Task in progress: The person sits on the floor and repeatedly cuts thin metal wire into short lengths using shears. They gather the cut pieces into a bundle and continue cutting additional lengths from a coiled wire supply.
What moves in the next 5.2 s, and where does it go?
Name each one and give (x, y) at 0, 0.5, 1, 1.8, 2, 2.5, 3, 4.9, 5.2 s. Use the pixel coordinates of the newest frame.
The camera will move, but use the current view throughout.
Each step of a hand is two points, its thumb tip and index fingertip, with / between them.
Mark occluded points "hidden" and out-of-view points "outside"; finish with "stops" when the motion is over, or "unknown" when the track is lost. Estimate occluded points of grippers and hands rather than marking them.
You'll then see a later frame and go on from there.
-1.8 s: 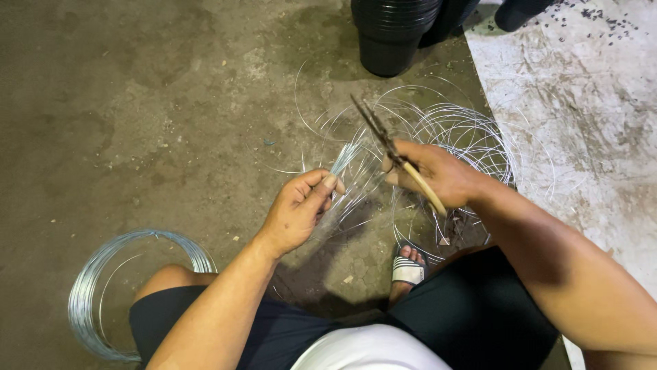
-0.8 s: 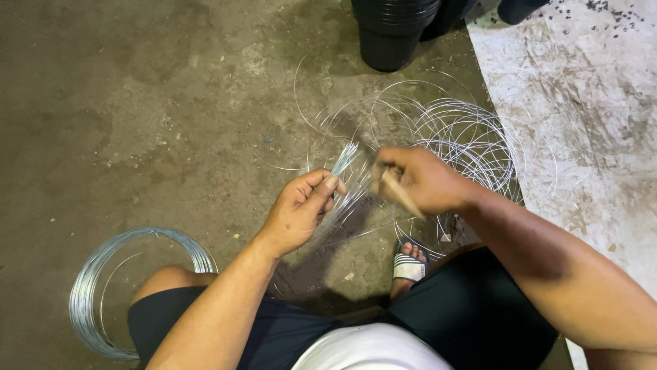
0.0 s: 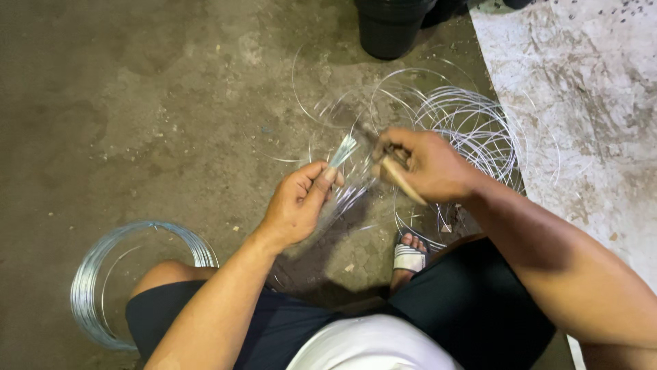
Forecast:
metal shears with tan handles: (382, 154) (378, 157) (443, 136) (358, 274) (351, 268) stops
bundle of cut wire lengths: (338, 160) (334, 155) (230, 117) (164, 96) (163, 94) (153, 99) (153, 118) (227, 123) (237, 124)
left hand: (333, 175)/(343, 187) (330, 171)/(339, 181) (229, 126)/(243, 143) (168, 106)/(188, 117) (168, 101)/(187, 113) (162, 104)/(177, 117) (161, 119)/(172, 133) (232, 129)/(249, 133) (241, 131)/(257, 135)
right hand: (376, 174)/(381, 164) (376, 183)/(386, 168) (428, 149)/(457, 148) (368, 257)/(370, 254) (359, 197)/(361, 197) (347, 104)/(341, 88) (335, 102)/(334, 102) unknown

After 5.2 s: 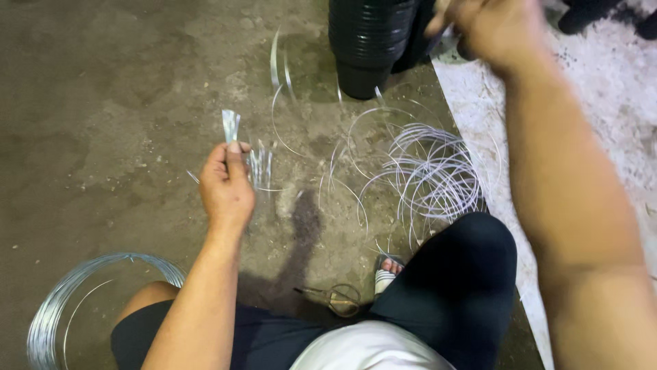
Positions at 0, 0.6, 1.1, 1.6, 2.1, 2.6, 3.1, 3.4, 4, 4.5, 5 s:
bundle of cut wire lengths: (232, 140) (288, 156) (291, 154) (290, 153) (290, 152) (293, 153) (293, 154) (294, 152) (303, 151) (235, 119) (199, 116)
left hand: (235, 146)/(249, 151) (284, 163)/(290, 171) (291, 164)/(298, 171) (292, 163)/(299, 170) (290, 161)/(297, 169) (292, 161)/(297, 169) (294, 162)/(298, 172) (295, 161)/(297, 169) (301, 161)/(310, 169) (235, 128)/(248, 138) (202, 124)/(216, 133)

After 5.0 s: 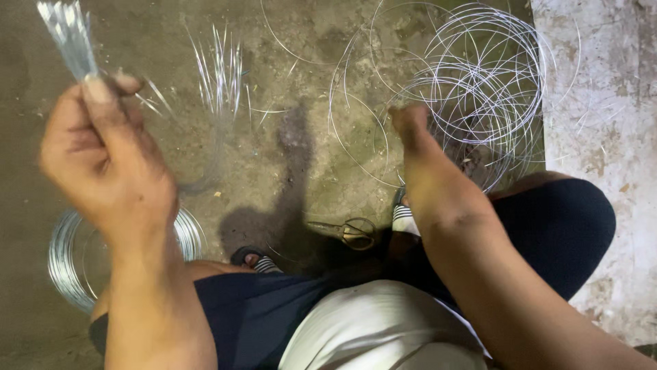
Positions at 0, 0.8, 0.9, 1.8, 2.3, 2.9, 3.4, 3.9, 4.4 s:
bundle of cut wire lengths: (86, 70) (109, 72) (112, 73) (254, 115) (276, 125) (268, 127) (270, 130) (279, 134) (268, 128)
left hand: (98, 89)/(137, 96) (116, 81)/(149, 89) (121, 87)/(152, 92) (248, 135)/(264, 146) (278, 144)/(293, 159) (271, 144)/(285, 157) (271, 147)/(284, 157) (276, 148)/(288, 161) (270, 145)/(283, 157)
right hand: (386, 104)/(402, 109) (387, 100)/(394, 106) (389, 88)/(393, 94) (385, 153)/(374, 140) (313, 124)/(315, 76) (352, 30)/(360, 24) (349, 49)/(337, 13) (327, 65)/(314, 46) (295, 119)/(292, 51)

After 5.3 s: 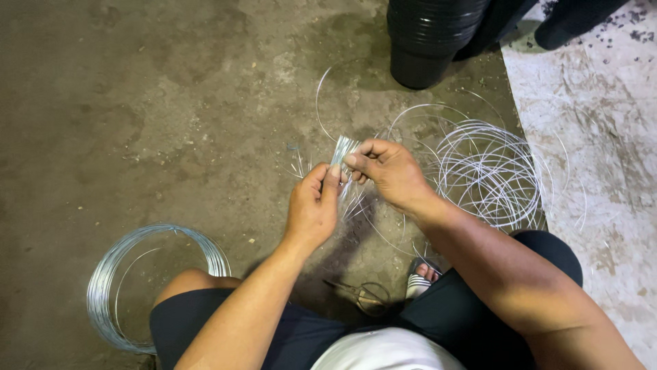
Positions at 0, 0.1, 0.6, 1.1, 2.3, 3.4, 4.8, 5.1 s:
bundle of cut wire lengths: (339, 159) (340, 160) (357, 163) (332, 144) (233, 116) (241, 131) (292, 153) (265, 141)
few curved wire strands: hidden hidden (422, 115) hidden (395, 122) (416, 73) (391, 138) (356, 173)
left hand: (337, 169)/(343, 184) (337, 170)/(345, 185) (347, 179)/(357, 192) (325, 159)/(332, 176) (235, 124)/(248, 134) (244, 141)/(258, 150) (305, 134)/(317, 147) (278, 122)/(287, 118)
right hand: (350, 159)/(349, 163) (350, 161)/(348, 165) (358, 170)/(345, 174) (398, 117)/(385, 119) (375, 153)/(375, 152) (426, 74)/(427, 80) (399, 145)/(397, 147) (373, 182)/(373, 177)

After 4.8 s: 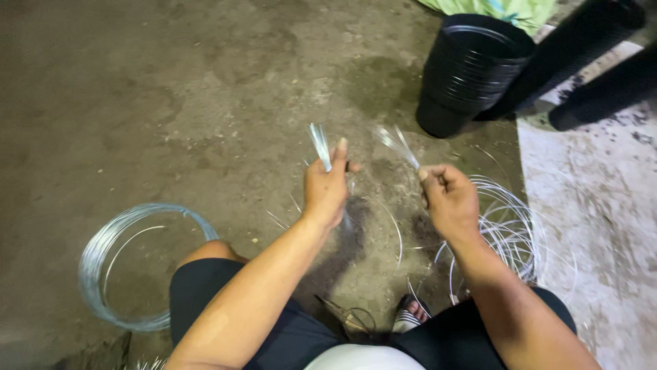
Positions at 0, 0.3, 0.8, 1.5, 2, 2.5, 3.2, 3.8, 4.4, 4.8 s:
bundle of cut wire lengths: (325, 160) (304, 144) (274, 128) (289, 137) (290, 137) (292, 133) (302, 137) (385, 215) (402, 245) (400, 256)
few curved wire strands: (417, 166) (380, 191) (361, 201) (402, 179) (388, 194) (400, 188) (442, 176) (418, 184) (474, 166) (501, 152)
left hand: (341, 145)/(348, 160) (321, 130)/(328, 129) (292, 120)/(302, 114) (310, 130)/(311, 120) (310, 126)/(310, 117) (304, 131)/(315, 127) (315, 140)/(329, 140) (382, 224)/(380, 226) (396, 252)/(399, 250) (390, 260)/(397, 253)
right hand: (423, 175)/(420, 177) (393, 203)/(394, 199) (393, 224)/(393, 219) (411, 195)/(406, 193) (397, 203)/(393, 204) (407, 194)/(402, 197) (441, 182)/(437, 181) (416, 188)/(401, 187) (475, 168)/(459, 168) (500, 161)/(483, 158)

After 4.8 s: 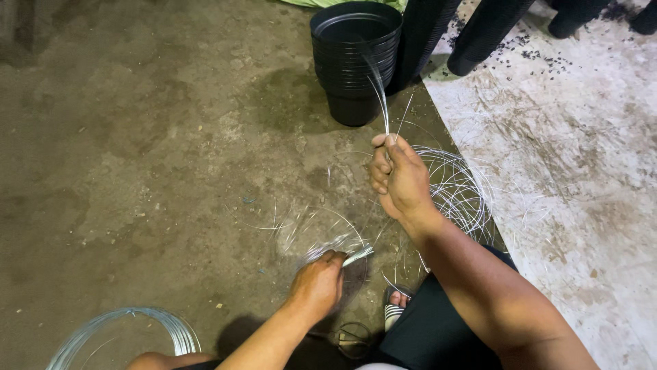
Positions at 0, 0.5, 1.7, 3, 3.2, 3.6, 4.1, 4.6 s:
bundle of cut wire lengths: (347, 261) (339, 252) (267, 215) (288, 219) (287, 218) (295, 223) stops
few curved wire strands: (388, 132) (417, 106) (288, 196) (316, 207) (315, 204) (325, 203) (317, 209) (314, 209)
left hand: (339, 270)/(343, 260) (335, 257)/(337, 244) (288, 212)/(297, 204) (309, 222)/(315, 227) (307, 221)/(314, 225) (315, 228)/(321, 230) (309, 225)/(316, 227) (309, 225)/(314, 229)
right hand: (391, 140)/(376, 144) (423, 116)/(411, 123) (311, 220)/(299, 220) (336, 196)/(321, 181) (338, 188)/(324, 169) (334, 169)/(335, 176) (331, 191)/(307, 173) (315, 209)/(312, 209)

